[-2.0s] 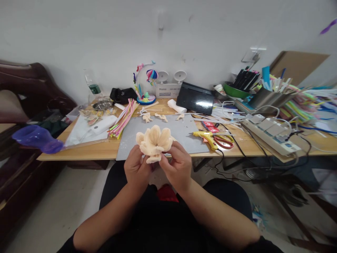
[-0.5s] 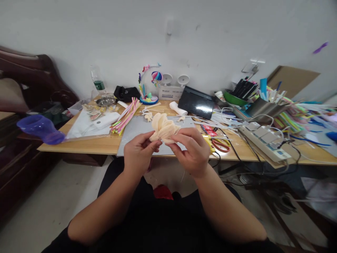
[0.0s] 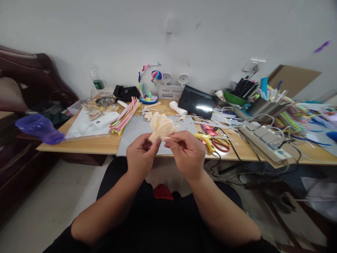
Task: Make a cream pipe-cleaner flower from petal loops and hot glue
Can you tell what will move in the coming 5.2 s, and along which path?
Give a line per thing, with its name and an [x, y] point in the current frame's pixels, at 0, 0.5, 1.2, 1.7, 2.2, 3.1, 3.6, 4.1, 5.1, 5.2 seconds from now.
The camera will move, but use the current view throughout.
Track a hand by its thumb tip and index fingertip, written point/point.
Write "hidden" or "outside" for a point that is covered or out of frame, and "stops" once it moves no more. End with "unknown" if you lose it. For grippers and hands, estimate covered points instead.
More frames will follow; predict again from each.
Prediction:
cream pipe-cleaner flower: [161, 128] [159, 128] [148, 125] [145, 126] [144, 125] [147, 127] [124, 124] [122, 127] [149, 131] [151, 132]
cream pipe-cleaner petal loop: [165, 117] [165, 117] [165, 117] [165, 117] [165, 117] [165, 117] [165, 117] [163, 117] [180, 138] [180, 139]
left hand: [159, 141]/[156, 135] [157, 140]/[156, 138] [146, 137]/[152, 135] [145, 138]/[154, 134] [147, 139]/[152, 134] [143, 136]/[155, 134] [123, 132]/[135, 132] [120, 131]/[128, 136] [150, 141]/[154, 139] [153, 143]/[155, 141]
right hand: [168, 140]/[168, 141] [168, 141]/[175, 128] [159, 143]/[159, 135] [172, 135]/[171, 136] [258, 130]/[241, 132] [191, 145]/[190, 144] [183, 155]/[182, 159] [166, 118]/[168, 120] [182, 143]/[182, 145] [182, 144]/[181, 146]

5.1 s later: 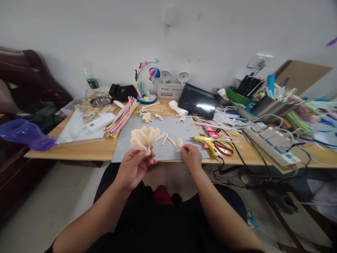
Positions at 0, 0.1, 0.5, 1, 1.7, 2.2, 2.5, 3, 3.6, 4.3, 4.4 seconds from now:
cream pipe-cleaner flower: [145, 139] [147, 141] [145, 141] [143, 139] [145, 142] [147, 143] [146, 143] [130, 138] [129, 136] [141, 139] [139, 140]
yellow hot glue gun: [207, 143] [207, 143] [207, 141] [211, 139] [189, 170] [184, 174] [182, 175] [208, 138] [203, 141] stops
cream pipe-cleaner petal loop: [180, 143] [181, 144] [182, 146] [182, 146] [182, 146] [182, 146] [182, 146] [182, 146] [181, 145] [150, 137] [149, 136]
left hand: [146, 151]/[151, 148] [150, 154]/[152, 150] [150, 156]/[150, 151] [146, 152]/[150, 148] [145, 157]/[150, 154] [146, 158]/[149, 157] [146, 157]/[148, 156] [132, 151]/[132, 152] [130, 147]/[132, 147] [143, 152]/[146, 151] [145, 153]/[146, 150]
right hand: [183, 147]/[182, 149] [183, 148]/[182, 150] [209, 146]/[213, 144] [209, 145]/[209, 147] [177, 182]/[177, 174] [175, 179]/[178, 184] [175, 178]/[178, 183] [202, 143]/[200, 147] [189, 148]/[189, 148] [157, 153]/[151, 146] [155, 156]/[149, 148]

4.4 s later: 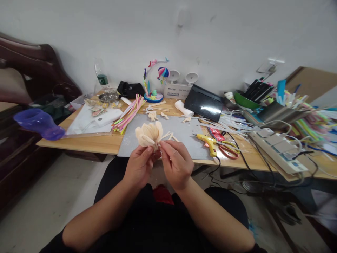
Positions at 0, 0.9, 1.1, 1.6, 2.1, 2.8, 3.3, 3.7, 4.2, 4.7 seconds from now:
cream pipe-cleaner flower: [149, 134] [151, 138] [148, 136] [162, 145] [165, 149] [164, 145] [163, 146] [160, 141] [151, 139] [144, 134]
left hand: [153, 147]/[154, 145] [156, 151]/[158, 149] [154, 149]/[156, 146] [158, 161]/[162, 150] [161, 159]/[163, 155] [161, 156]/[164, 158] [157, 156]/[158, 166] [156, 151]/[161, 157] [158, 151]/[156, 148] [148, 144]/[148, 143]
right hand: [163, 151]/[159, 142] [163, 161]/[155, 151] [173, 157]/[171, 148] [161, 160]/[164, 150] [159, 163]/[163, 151] [163, 158]/[165, 152] [160, 160]/[164, 149] [162, 154]/[165, 152] [161, 150]/[159, 149] [158, 160]/[157, 164]

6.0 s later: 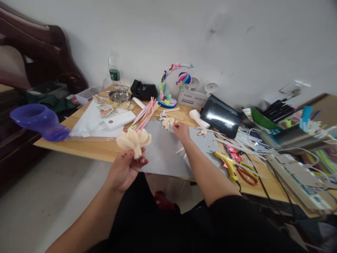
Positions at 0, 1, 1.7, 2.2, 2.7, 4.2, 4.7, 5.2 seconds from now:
cream pipe-cleaner flower: [134, 141] [177, 136] [183, 147] [190, 162] [196, 166] [165, 149] [159, 147] [151, 150]
yellow hot glue gun: [227, 162] [227, 162] [227, 162] [237, 159] [258, 209] [231, 159] [228, 161] [228, 161]
cream pipe-cleaner petal loop: [171, 124] [168, 141] [168, 141] [168, 141] [168, 141] [168, 141] [168, 141] [180, 138]
left hand: [135, 149]/[143, 149] [170, 141]/[185, 150] [181, 152]/[188, 157] [190, 175]/[196, 172] [197, 180]/[198, 178] [165, 160]/[167, 161] [160, 157]/[163, 157] [153, 160]/[156, 159]
right hand: [175, 127]/[173, 128] [178, 201]/[179, 203] [243, 192]/[238, 186] [231, 169]/[235, 170] [233, 216]/[230, 201] [224, 160]/[224, 163] [184, 151]/[184, 147] [177, 145]/[174, 144]

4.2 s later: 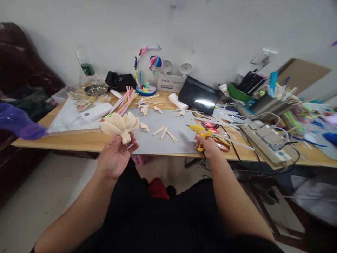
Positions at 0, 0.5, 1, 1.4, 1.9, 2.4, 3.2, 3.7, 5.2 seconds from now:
cream pipe-cleaner flower: [120, 125] [117, 125] [110, 129] [126, 129] [138, 135] [141, 136] [140, 136] [142, 136] [138, 143]
cream pipe-cleaner petal loop: [144, 127] [144, 127] [146, 119] [138, 123] [155, 132] [159, 135] hidden hidden hidden
left hand: [120, 134]/[126, 136] [117, 134]/[126, 135] [110, 136]/[118, 137] [128, 141]/[132, 138] [142, 147]/[144, 144] [144, 147]/[145, 144] [142, 150]/[143, 144] [146, 148]/[148, 146] unknown
right hand: [195, 134]/[196, 138] [159, 133]/[159, 129] [143, 125]/[144, 126] [143, 143]/[137, 140] [153, 154]/[145, 148] [156, 148]/[151, 147] [157, 148]/[152, 146] [155, 153]/[148, 149] [159, 164]/[159, 166]

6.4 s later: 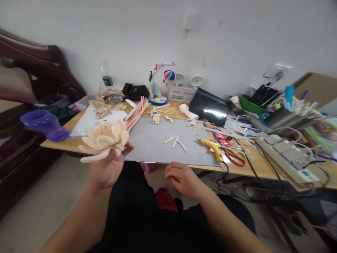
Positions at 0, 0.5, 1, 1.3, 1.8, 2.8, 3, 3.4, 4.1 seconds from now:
cream pipe-cleaner flower: [105, 139] [126, 135] [128, 126] [140, 127] [151, 137] [136, 136] [135, 138] [141, 142] [142, 143]
cream pipe-cleaner petal loop: [169, 119] [167, 118] [160, 116] [163, 128] [163, 134] [177, 130] [170, 144] [194, 165] [194, 165]
left hand: [116, 149]/[118, 140] [129, 140]/[131, 136] [131, 135]/[135, 137] [141, 136]/[145, 138] unknown
right hand: [171, 177]/[166, 182] [173, 121]/[171, 122] [167, 120]/[168, 121] [166, 143]/[167, 143] [164, 158]/[156, 153] [174, 141]/[172, 140] [179, 145]/[176, 144] [210, 156]/[206, 152] [207, 143]/[204, 142]

